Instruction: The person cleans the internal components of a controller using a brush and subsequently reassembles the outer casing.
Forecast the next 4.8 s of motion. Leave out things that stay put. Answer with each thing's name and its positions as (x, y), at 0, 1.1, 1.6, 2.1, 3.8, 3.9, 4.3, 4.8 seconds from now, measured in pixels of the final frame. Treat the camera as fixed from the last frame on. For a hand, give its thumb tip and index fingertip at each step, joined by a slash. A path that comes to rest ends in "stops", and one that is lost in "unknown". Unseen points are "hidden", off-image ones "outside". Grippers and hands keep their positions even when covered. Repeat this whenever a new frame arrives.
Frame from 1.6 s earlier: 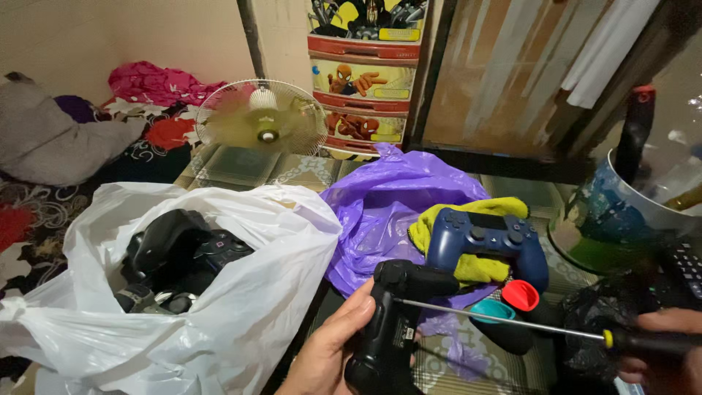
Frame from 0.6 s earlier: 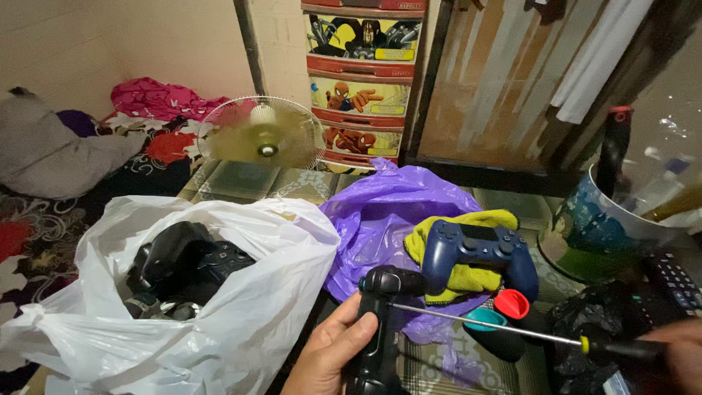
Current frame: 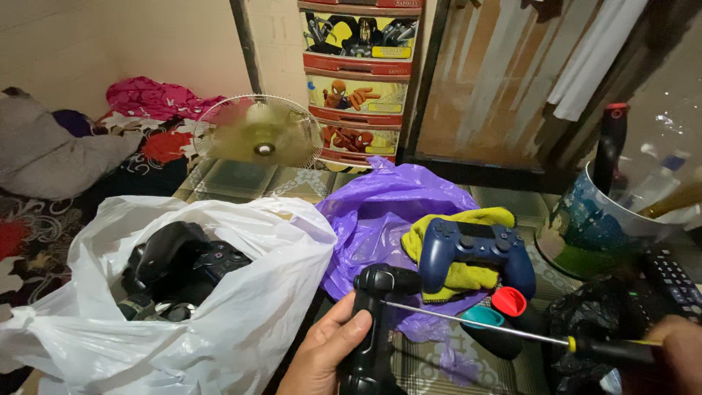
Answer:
black game controller: (372, 329) (354, 312) (355, 314) (355, 311) hidden (361, 285) (368, 292) (357, 292)
black and yellow screwdriver: (548, 340) (498, 305) (496, 320) (498, 323) (477, 314) (477, 317) (482, 318) (481, 312)
left hand: (368, 316)/(385, 286) (339, 305)/(352, 279) (347, 316)/(361, 286) (345, 315)/(357, 282) unknown
right hand: (658, 337)/(647, 336) (612, 310)/(581, 302) (606, 320)/(586, 325) (612, 321)/(580, 330) (552, 310)/(546, 307) (559, 320)/(550, 309) (562, 320)/(555, 311) (562, 314)/(550, 313)

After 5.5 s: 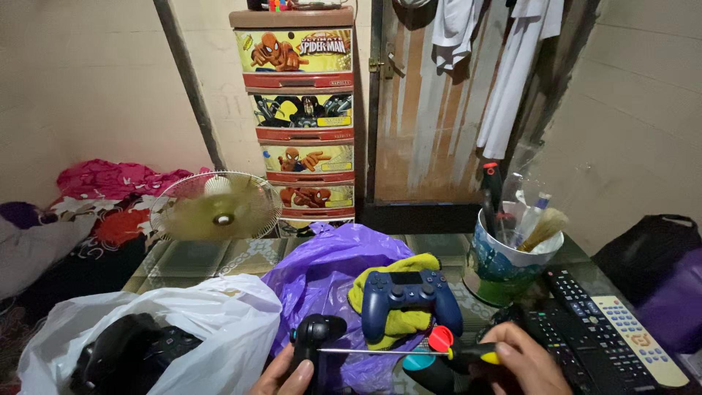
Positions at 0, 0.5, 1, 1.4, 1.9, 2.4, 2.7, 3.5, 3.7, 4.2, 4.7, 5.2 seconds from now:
black and yellow screwdriver: (428, 353) (427, 351) (433, 355) (433, 353) (435, 353) (465, 352) (456, 377) (442, 377) (439, 375) (438, 372) (434, 379) (431, 376)
left hand: (307, 366)/(313, 336) (306, 366)/(310, 337) (310, 366)/(312, 338) (311, 366)/(314, 337) (314, 367)/(316, 336) (307, 361)/(315, 336) (294, 355)/(310, 333) (301, 352)/(305, 328) (299, 352)/(302, 326) (303, 346)/(303, 320) (304, 344)/(304, 317) (298, 343)/(298, 317)
right hand: (497, 333)/(488, 352) (502, 335)/(489, 352) (506, 330)/(493, 348) (509, 333)/(494, 348) (507, 332)/(498, 351) (519, 350)/(518, 339) (510, 366)/(511, 351) (492, 364)/(503, 348) (498, 368)/(502, 351) (506, 350)/(501, 359) (503, 361)/(494, 353) (501, 365)/(491, 362)

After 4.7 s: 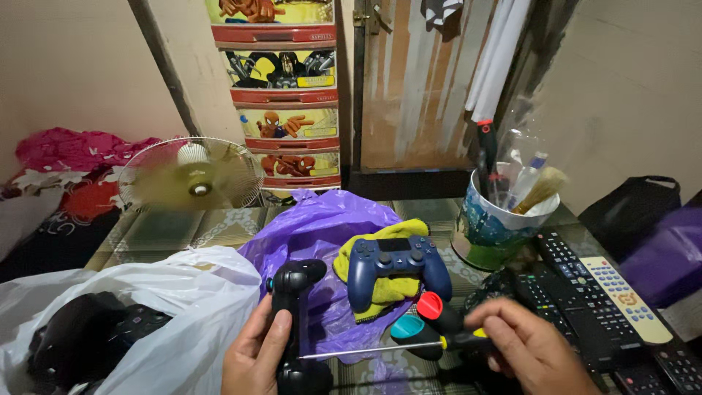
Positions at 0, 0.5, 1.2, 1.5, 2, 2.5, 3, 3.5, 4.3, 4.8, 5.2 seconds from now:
right hand: (489, 325)/(480, 319) (488, 330)/(477, 327) (487, 327)/(474, 327) (483, 325)/(476, 327) (488, 323)/(481, 335) (490, 323)/(477, 327) (488, 317)/(481, 330) (495, 319)/(479, 329) (483, 314)/(477, 339) (488, 327)/(474, 331) (486, 320)/(477, 331)

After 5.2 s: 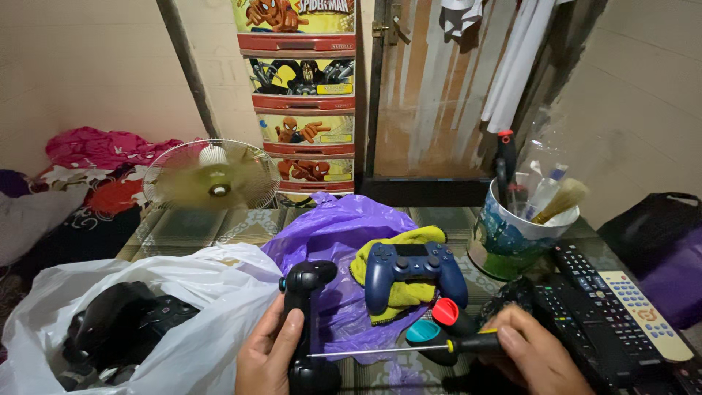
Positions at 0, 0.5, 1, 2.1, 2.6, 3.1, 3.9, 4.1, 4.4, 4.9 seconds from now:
black and yellow screwdriver: (426, 348) (428, 355) (425, 347) (433, 350) (467, 329) (473, 328) (454, 327) (447, 327) (434, 325) (430, 328)
left hand: (297, 314)/(297, 290) (298, 316)/(299, 290) (297, 315)/(296, 289) (297, 316)/(297, 291) (291, 315)/(298, 289) (267, 307)/(320, 286) (296, 320)/(313, 292) (300, 322)/(304, 291) (296, 320)/(299, 289) (291, 320)/(297, 290)
right hand: (505, 330)/(495, 340) (509, 331)/(491, 343) (508, 337)/(492, 340) (492, 348)/(496, 336) (529, 323)/(533, 308) (540, 326)/(550, 307) (511, 323)/(517, 309) (499, 318)/(504, 319) (504, 315)/(494, 318) (505, 315)/(488, 324)

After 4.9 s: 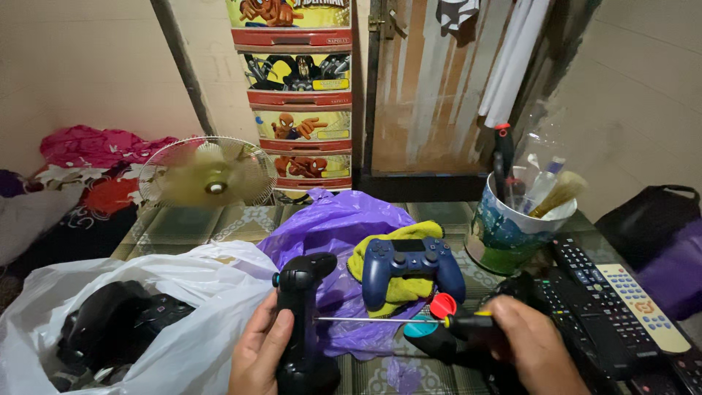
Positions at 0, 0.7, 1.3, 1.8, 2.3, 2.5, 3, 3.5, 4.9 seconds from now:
right hand: (500, 307)/(484, 317) (503, 302)/(487, 302) (501, 298)/(484, 313) (497, 306)/(485, 314) (499, 302)/(487, 320) (499, 306)/(484, 316) (500, 305)/(487, 325) (496, 307)/(484, 313) (494, 312)/(478, 319)

